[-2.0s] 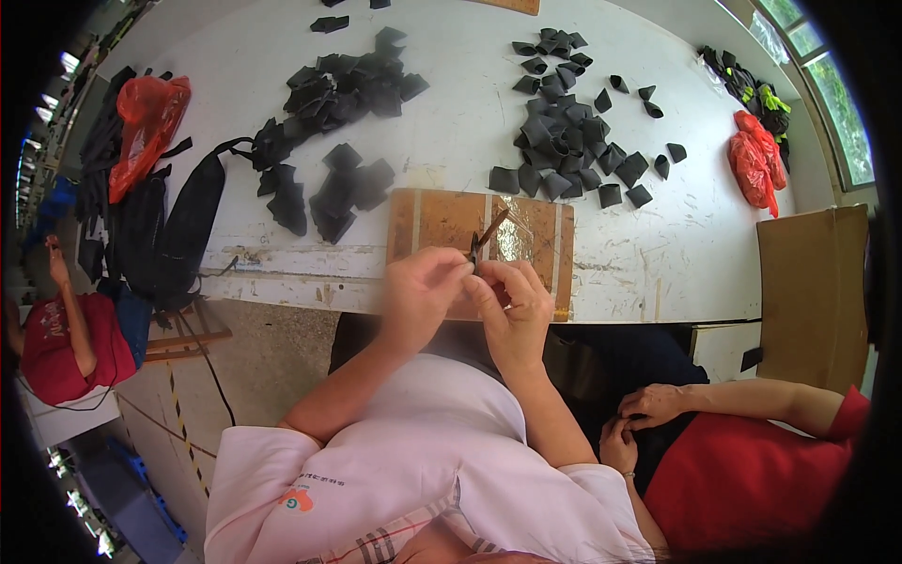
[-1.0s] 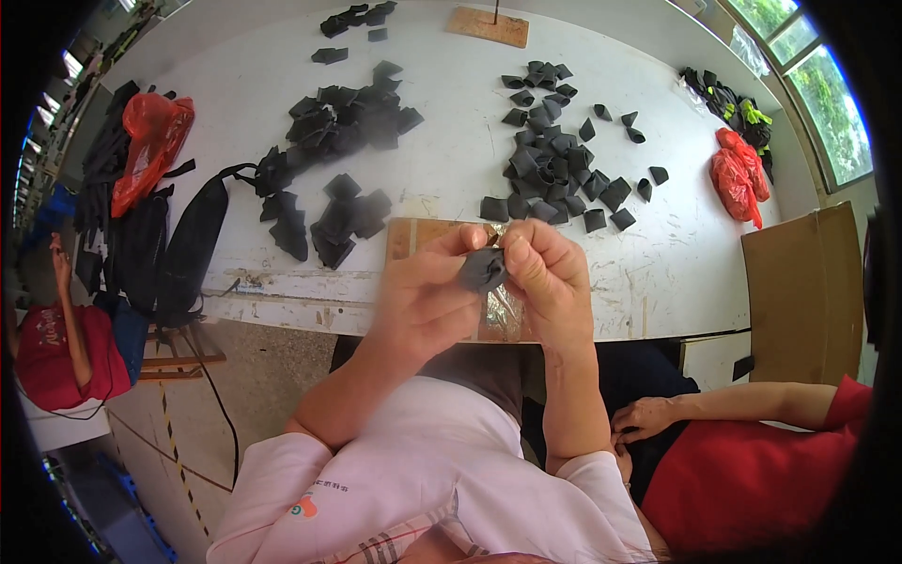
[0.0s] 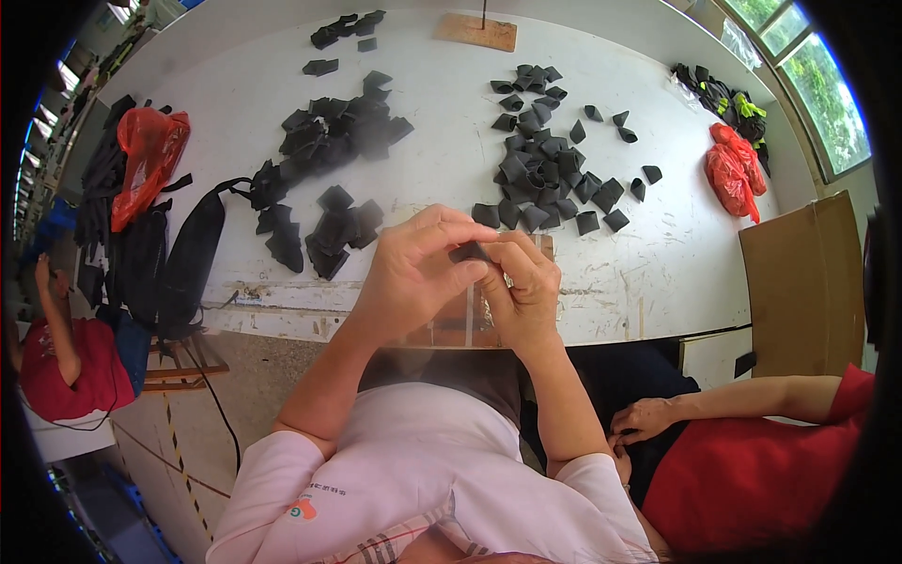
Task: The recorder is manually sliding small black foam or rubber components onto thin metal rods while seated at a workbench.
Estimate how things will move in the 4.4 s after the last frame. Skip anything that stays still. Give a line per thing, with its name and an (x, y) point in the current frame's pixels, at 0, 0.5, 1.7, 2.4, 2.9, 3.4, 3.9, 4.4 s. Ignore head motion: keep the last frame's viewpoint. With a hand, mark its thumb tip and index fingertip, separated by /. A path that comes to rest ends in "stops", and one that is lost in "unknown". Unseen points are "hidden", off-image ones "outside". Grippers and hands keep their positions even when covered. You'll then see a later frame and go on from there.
small black fabric piece: (469, 254) (451, 249) hidden hidden hidden hidden hidden hidden
small black fabric piece: (335, 200) (335, 200) hidden (440, 298) (463, 299) (474, 303) (472, 311) (462, 261)
left hand: (472, 255)/(483, 237) (423, 243)/(434, 230) (335, 181)/(323, 179) (443, 300)/(444, 293) (454, 304)/(454, 307) (452, 315)/(456, 311) (456, 306)/(455, 291) (430, 244)/(456, 227)
right hand: (470, 262)/(480, 253) (466, 268)/(476, 243) (443, 333)/(443, 326) (443, 307)/(448, 297) (476, 326)/(476, 306) (474, 319)/(474, 308) (482, 314)/(481, 310) (487, 236)/(483, 260)

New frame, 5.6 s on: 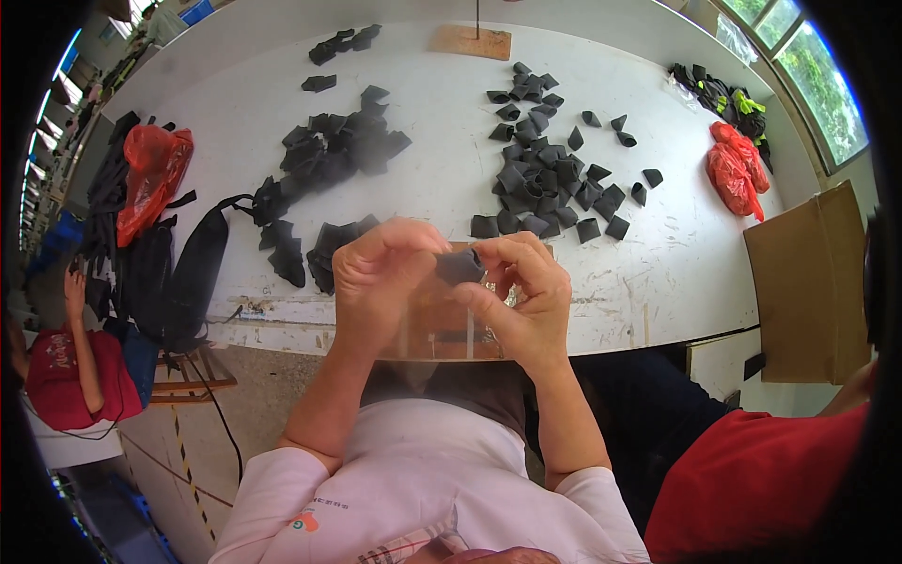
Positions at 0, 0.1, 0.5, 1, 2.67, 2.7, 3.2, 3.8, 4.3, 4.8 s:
small black fabric piece: hidden hidden hidden hidden hidden hidden (406, 274) (452, 323) (455, 271) (460, 270)
left hand: (439, 260)/(441, 251) (418, 256)/(420, 253) (423, 261)/(426, 260) (461, 256)/(461, 248) (357, 223)/(341, 227) (355, 221)/(340, 226) (390, 279)/(389, 276) (436, 332)/(440, 317) (423, 247)/(439, 245) (433, 254)/(446, 241)
right hand: (458, 289)/(479, 250) (458, 291)/(475, 257) (481, 280)/(488, 272) (470, 262)/(479, 259) (572, 258)/(569, 256) (559, 272)/(555, 270) (437, 332)/(440, 323) (462, 321)/(462, 321) (478, 236)/(474, 262) (474, 238)/(475, 273)

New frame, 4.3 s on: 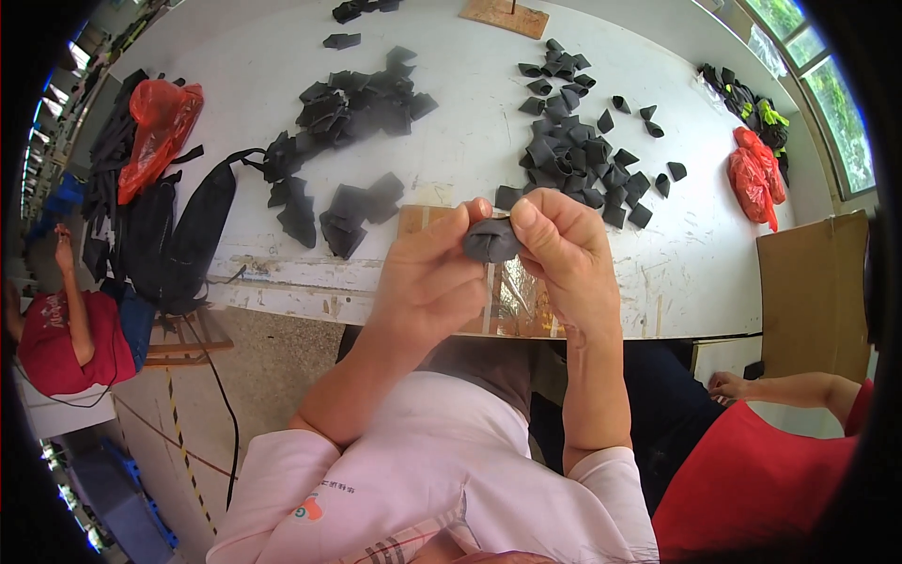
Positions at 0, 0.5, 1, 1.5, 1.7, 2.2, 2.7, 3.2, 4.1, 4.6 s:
small black fabric piece: hidden hidden hidden hidden hidden hidden (442, 238) (487, 314) (473, 292) (470, 297)
left hand: (459, 210)/(477, 211) (465, 220)/(480, 208) (497, 240)/(507, 219) (462, 231)/(467, 217) (489, 228)/(497, 205) (442, 210)/(439, 201) (428, 237)/(432, 227) (457, 297)/(468, 294) (454, 297)/(457, 297) (464, 305)/(462, 303)
right hand: (522, 205)/(511, 232) (511, 207)/(506, 244) (522, 237)/(522, 229) (517, 246)/(520, 237) (520, 243)/(522, 230) (539, 229)/(542, 230) (473, 280)/(459, 291) (496, 287)/(490, 289) (479, 302)/(497, 281) (474, 309)/(481, 307)

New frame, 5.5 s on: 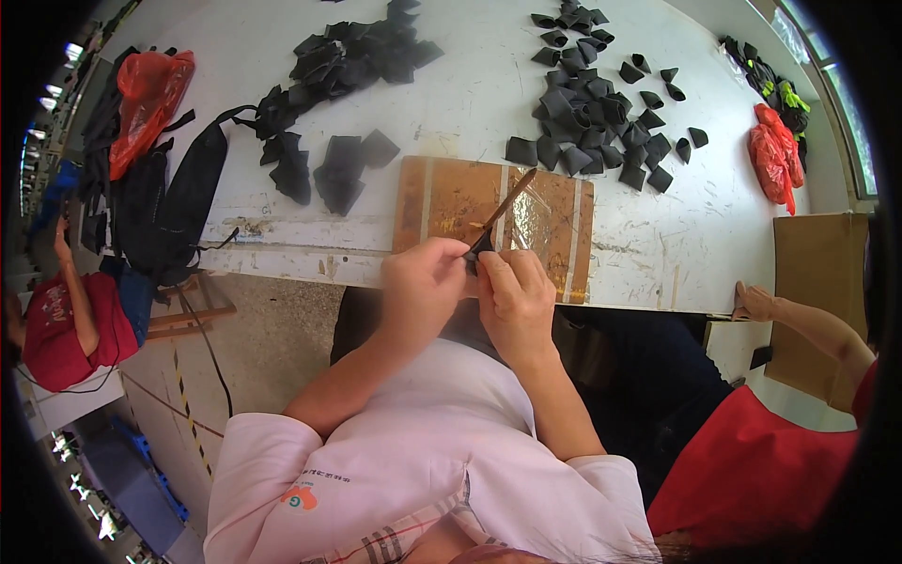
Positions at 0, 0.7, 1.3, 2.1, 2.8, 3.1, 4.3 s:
small black fabric piece: (478, 255) (496, 253) (512, 190) (497, 175) (502, 182) (520, 184) hidden
left hand: (463, 265)/(468, 258) (472, 251)/(479, 228) (498, 167)/(501, 139) (452, 160)/(461, 155) (503, 195)/(511, 175) (497, 193)/(497, 201) (455, 246)/(450, 228)
right hand: (485, 268)/(486, 256) (520, 227)/(519, 261) (533, 167)/(513, 182) (526, 198)/(533, 174) (526, 199)/(535, 188) (536, 201)/(540, 190) (493, 241)/(486, 249)

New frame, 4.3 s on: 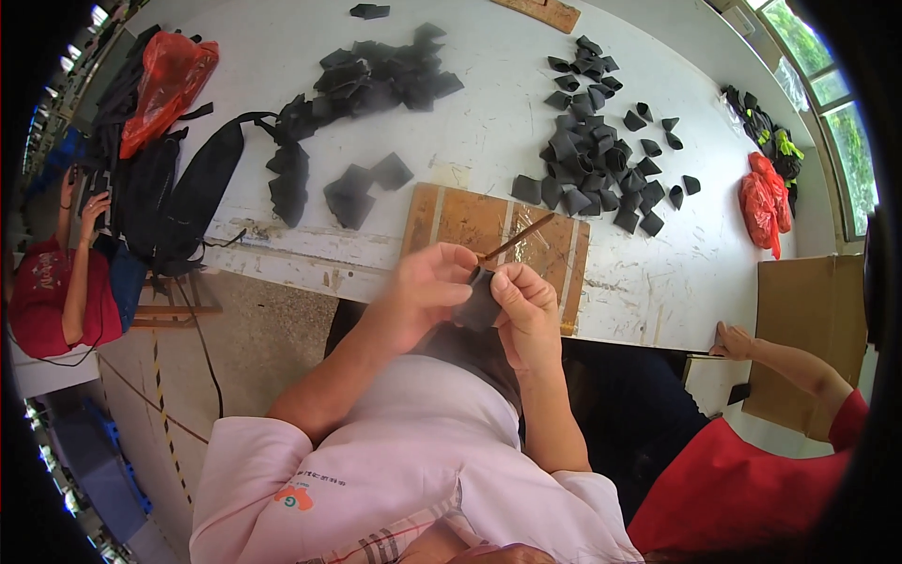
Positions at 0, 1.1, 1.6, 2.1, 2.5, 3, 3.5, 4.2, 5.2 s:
small black fabric piece: (479, 300) (489, 279) (504, 280) (521, 239) (532, 232) (513, 213) (509, 218) (545, 212) hidden
small black fabric piece: (390, 172) (390, 172) (390, 172) (390, 172) (390, 172) (390, 172) (390, 172) (390, 172) (482, 262)
left hand: (466, 274)/(462, 257) (476, 279)/(475, 269) (485, 273)/(487, 264) (499, 218)/(509, 211) (527, 240)/(547, 213) (477, 190)/(485, 191) (505, 225)/(509, 207) (485, 218)/(487, 220) (487, 254)/(486, 240)
right hand: (500, 273)/(492, 280) (492, 289)/(499, 281) (525, 276)/(522, 283) (545, 209)/(532, 234) (546, 240)/(566, 225) (535, 231)/(548, 220) (526, 238)/(540, 233) (556, 224)/(571, 236) (482, 286)/(497, 272)

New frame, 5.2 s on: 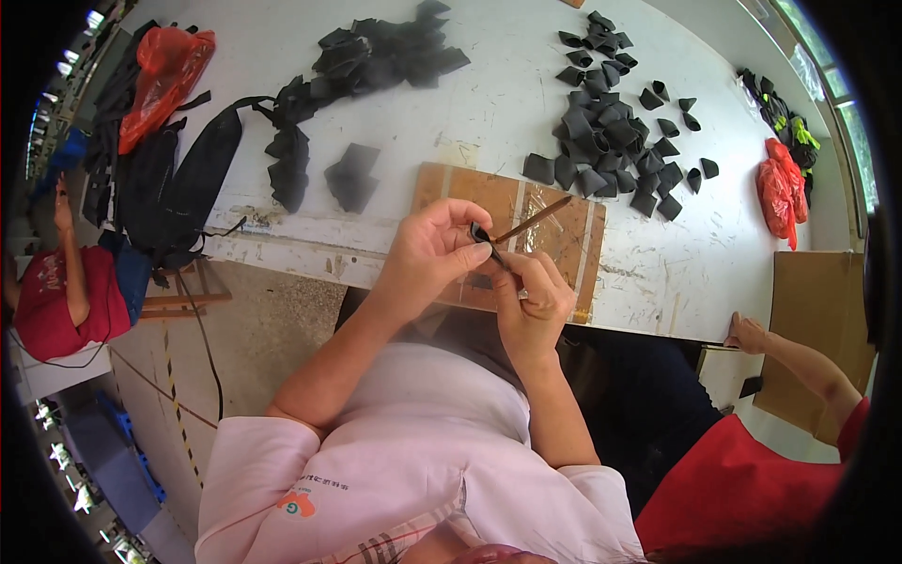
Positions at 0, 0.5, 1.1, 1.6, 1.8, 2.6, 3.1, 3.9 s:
small black fabric piece: (488, 245) (495, 257) (497, 277) (492, 256) (492, 260) (522, 206) (528, 211) (509, 201)
left hand: (492, 238)/(491, 223) (479, 238)/(481, 245) (494, 265)/(493, 272) (485, 255)/(484, 240) (492, 263)/(490, 248) (489, 191)/(511, 173) (514, 210)/(519, 176) (483, 185)/(501, 182)
right hand: (488, 272)/(504, 257) (516, 282)/(515, 264) (506, 277)/(511, 270) (509, 264)/(515, 256) (510, 262)/(510, 268) (565, 184)/(553, 219) (553, 190)/(544, 214) (524, 217)/(546, 210)

